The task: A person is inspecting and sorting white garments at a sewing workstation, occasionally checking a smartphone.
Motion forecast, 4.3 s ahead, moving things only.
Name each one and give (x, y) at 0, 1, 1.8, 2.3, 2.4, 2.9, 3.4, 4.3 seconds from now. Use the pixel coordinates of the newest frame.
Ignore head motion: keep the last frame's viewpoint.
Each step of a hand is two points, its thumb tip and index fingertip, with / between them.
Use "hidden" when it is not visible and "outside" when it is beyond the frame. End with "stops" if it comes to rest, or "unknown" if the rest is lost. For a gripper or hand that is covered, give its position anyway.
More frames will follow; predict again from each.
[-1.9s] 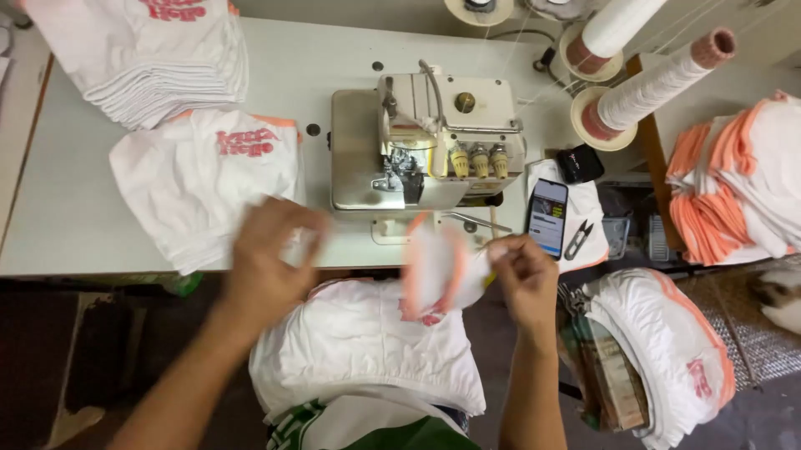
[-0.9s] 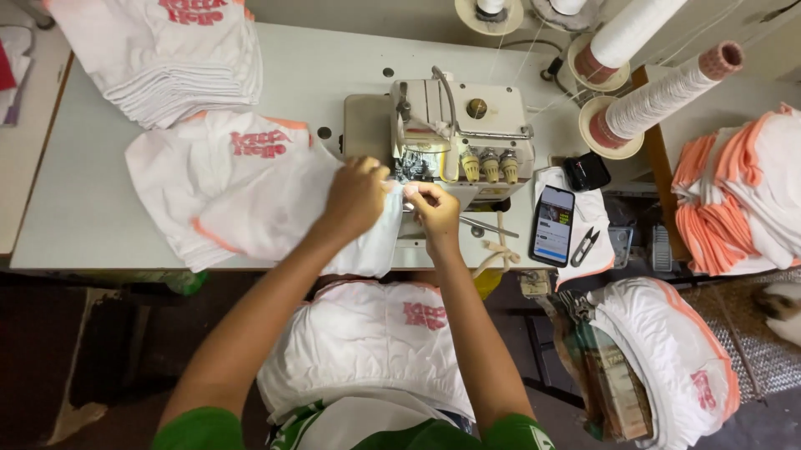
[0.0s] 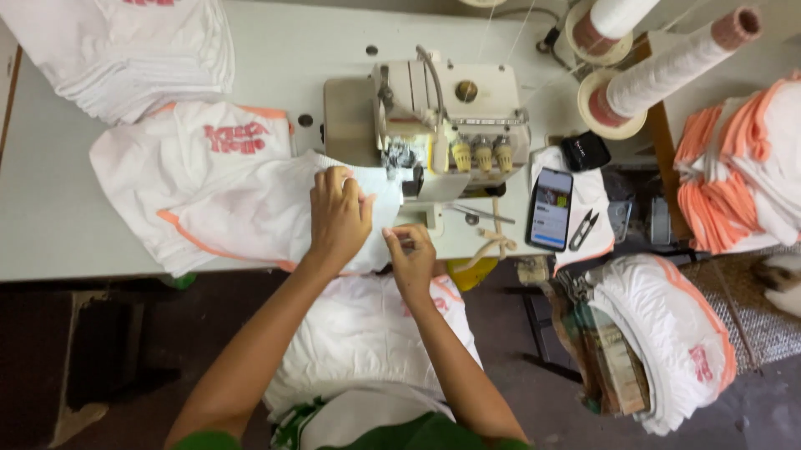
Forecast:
white shorts with orange trim: (278, 215) (280, 221) (288, 218) (321, 218) (324, 220) (297, 215) (305, 197) (316, 206)
left hand: (371, 200)/(358, 201) (355, 186)/(344, 189) (377, 195)/(389, 197) (370, 140)/(369, 129) (358, 129)/(357, 133) (413, 218)/(410, 225) (375, 208)/(377, 200) (383, 283)/(382, 286)
right hand: (384, 230)/(391, 231) (379, 247)/(375, 254) (395, 253)/(387, 254) (393, 246)/(386, 248) (393, 250)/(386, 251) (395, 275)/(387, 277) (390, 257)/(384, 261) (400, 267)/(402, 253)

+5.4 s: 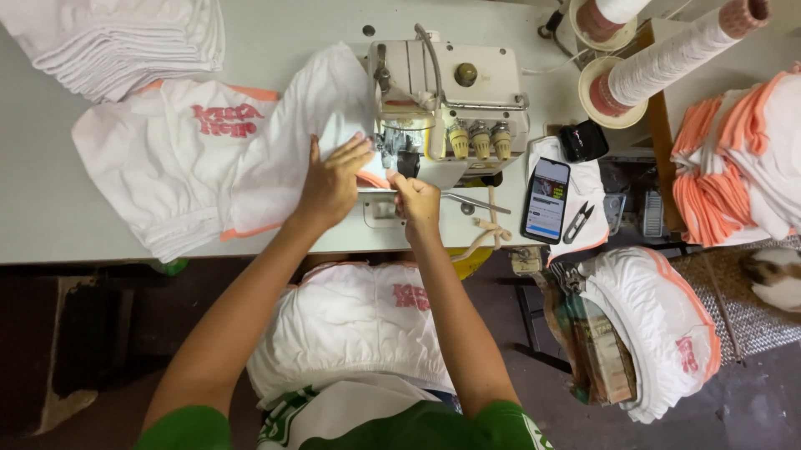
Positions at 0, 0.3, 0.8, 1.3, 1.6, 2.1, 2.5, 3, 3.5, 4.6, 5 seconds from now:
white shorts with orange trim: (300, 144) (305, 140) (289, 197) (344, 226) (321, 297) (303, 311) (347, 307) (138, 86) (195, 162) stops
black earbud charging case: (583, 140) (583, 140) (583, 140) (583, 140) (583, 140) (583, 140) (583, 140) (583, 140) (583, 140) (534, 228) (469, 251)
left hand: (350, 171)/(373, 156) (345, 156)/(370, 144) (352, 231)/(335, 195) (387, 241)/(379, 212) (302, 216)/(301, 198) (336, 221)/(336, 166) (238, 348)/(174, 357) (14, 188)/(3, 199) (183, 271)/(169, 255) (520, 242)/(529, 231) (508, 310)/(526, 276)
right hand: (389, 172)/(395, 197) (388, 177)/(396, 207) (351, 196)/(348, 213) (408, 189)/(403, 210) (326, 386)/(319, 397) (360, 245)/(357, 245) (448, 296)/(468, 299) (255, 151)/(246, 138) (509, 207)/(498, 202) (574, 226)/(575, 217) (501, 243)/(501, 233)

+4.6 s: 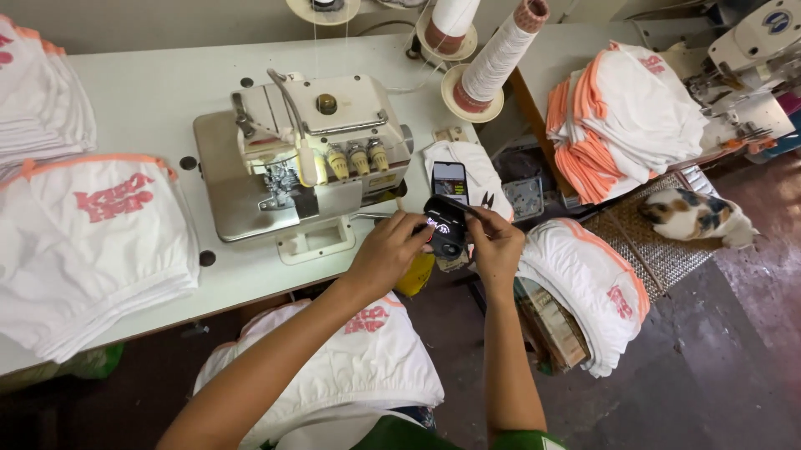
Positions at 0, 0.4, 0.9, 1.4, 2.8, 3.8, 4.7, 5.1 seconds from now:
white shorts with orange trim: (344, 363) (344, 363) (344, 363) (344, 363) (314, 359) (329, 363) (254, 298) (320, 289)
black earbud charging case: (446, 226) (391, 264) (357, 281) (352, 283) hidden hidden outside outside
left hand: (426, 242)/(431, 230) (375, 301)/(380, 266) unknown
right hand: (470, 215)/(469, 208) (410, 247)/(408, 238) (376, 265)/(374, 252) (373, 273)/(374, 255) (409, 398)/(408, 386) (446, 323)/(440, 322) (278, 267)/(276, 255) (394, 232)/(392, 232)

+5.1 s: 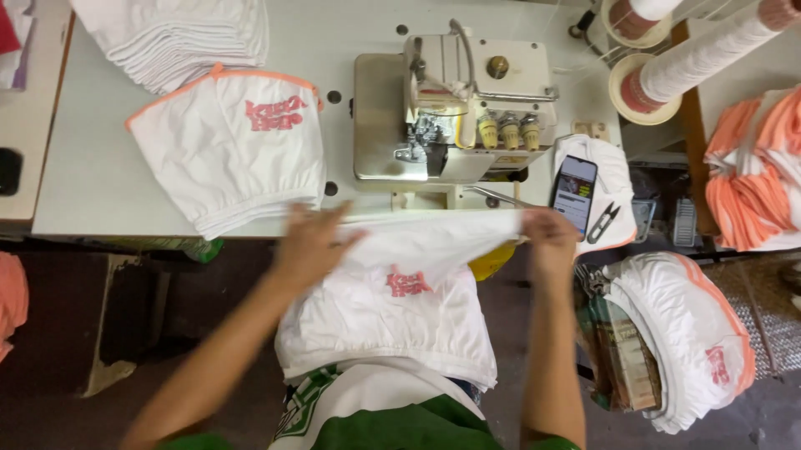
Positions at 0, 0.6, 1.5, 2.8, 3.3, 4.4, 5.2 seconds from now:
white shorts with orange trim: (419, 250) (306, 183) (315, 185) (314, 186) (321, 164) (330, 133) (336, 214)
left hand: (370, 232)/(357, 207) (417, 158)/(407, 162) (400, 170)/(411, 169) (393, 165)/(394, 169) (408, 159)/(399, 122) (379, 149)/(400, 130) (405, 243)/(390, 208)
right hand: (510, 217)/(508, 217) (426, 167)/(424, 168) (410, 228)/(405, 236) (408, 241)/(403, 248) (414, 206)/(411, 208) (416, 167)/(419, 194) (414, 199)/(409, 212)

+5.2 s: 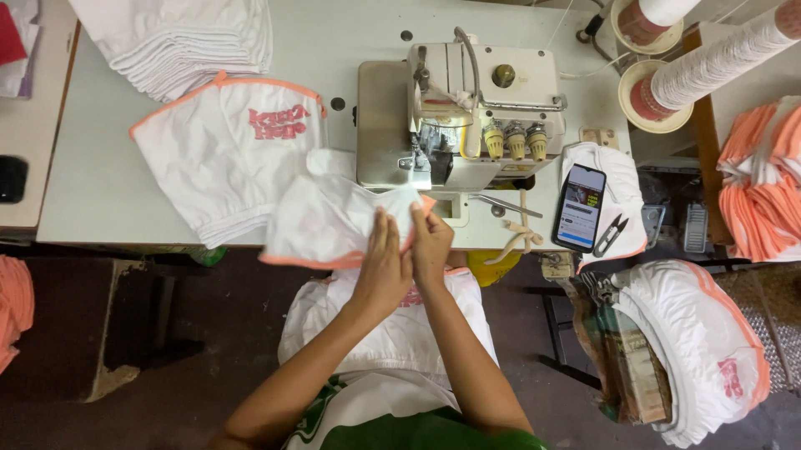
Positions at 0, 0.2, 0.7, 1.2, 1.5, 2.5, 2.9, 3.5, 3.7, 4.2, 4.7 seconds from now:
white shorts with orange trim: (338, 222) (368, 222) (323, 273) (365, 271) (365, 253) (236, 151) stops
white shorts with orange trim: (388, 331) (388, 331) (388, 331) (388, 331) (388, 331) (388, 331) (388, 331) (388, 331) (407, 320) (410, 314) (325, 311)
black thread snips: (609, 235) (609, 235) (609, 235) (609, 235) (609, 235) (609, 235) (610, 233) (626, 207) (621, 190) stops
left hand: (408, 253)/(393, 217) (425, 246)/(416, 213) (351, 192)/(334, 181) (370, 238)/(312, 233) (252, 278)/(218, 291) (234, 281)/(223, 267) (328, 377)/(324, 361) (310, 373)/(317, 363) (299, 373)/(314, 364) (327, 292)/(330, 285) (180, 233)/(202, 254)
right hand: (417, 207)/(412, 221) (441, 188)/(437, 209) (370, 247)/(368, 244) (427, 232)/(442, 221) (463, 236)/(483, 231) (474, 234)/(468, 222) (607, 240)/(607, 251) (622, 219)/(625, 219) (626, 206)/(621, 201) (499, 348)/(493, 333) (462, 213)/(469, 207)

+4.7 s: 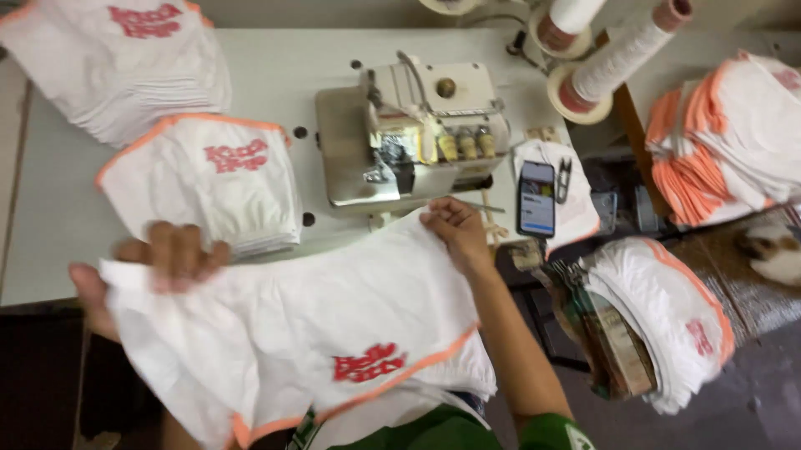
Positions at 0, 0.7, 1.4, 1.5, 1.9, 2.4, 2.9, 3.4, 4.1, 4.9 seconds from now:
white shorts with orange trim: (307, 325) (354, 268) (296, 230) (292, 228) (299, 226) (298, 220) (331, 224) (335, 222) (310, 210) (317, 199)
left hand: (155, 263)/(179, 281) (380, 244)/(369, 235) (379, 178)/(369, 183) (384, 183)/(375, 186) (371, 167)/(363, 153) (373, 196)/(387, 195) (355, 148)/(358, 139) (350, 138)/(349, 138) (382, 195)/(365, 160) (386, 263)/(391, 241)
right hand: (425, 218)/(431, 211) (391, 239)/(391, 226) (387, 182)/(387, 184) (389, 188)/(389, 192) (394, 170)/(392, 176) (385, 222)/(382, 228) (386, 227)/(386, 234) (387, 237)/(384, 241) (386, 230)/(388, 234) (395, 251)/(393, 257)

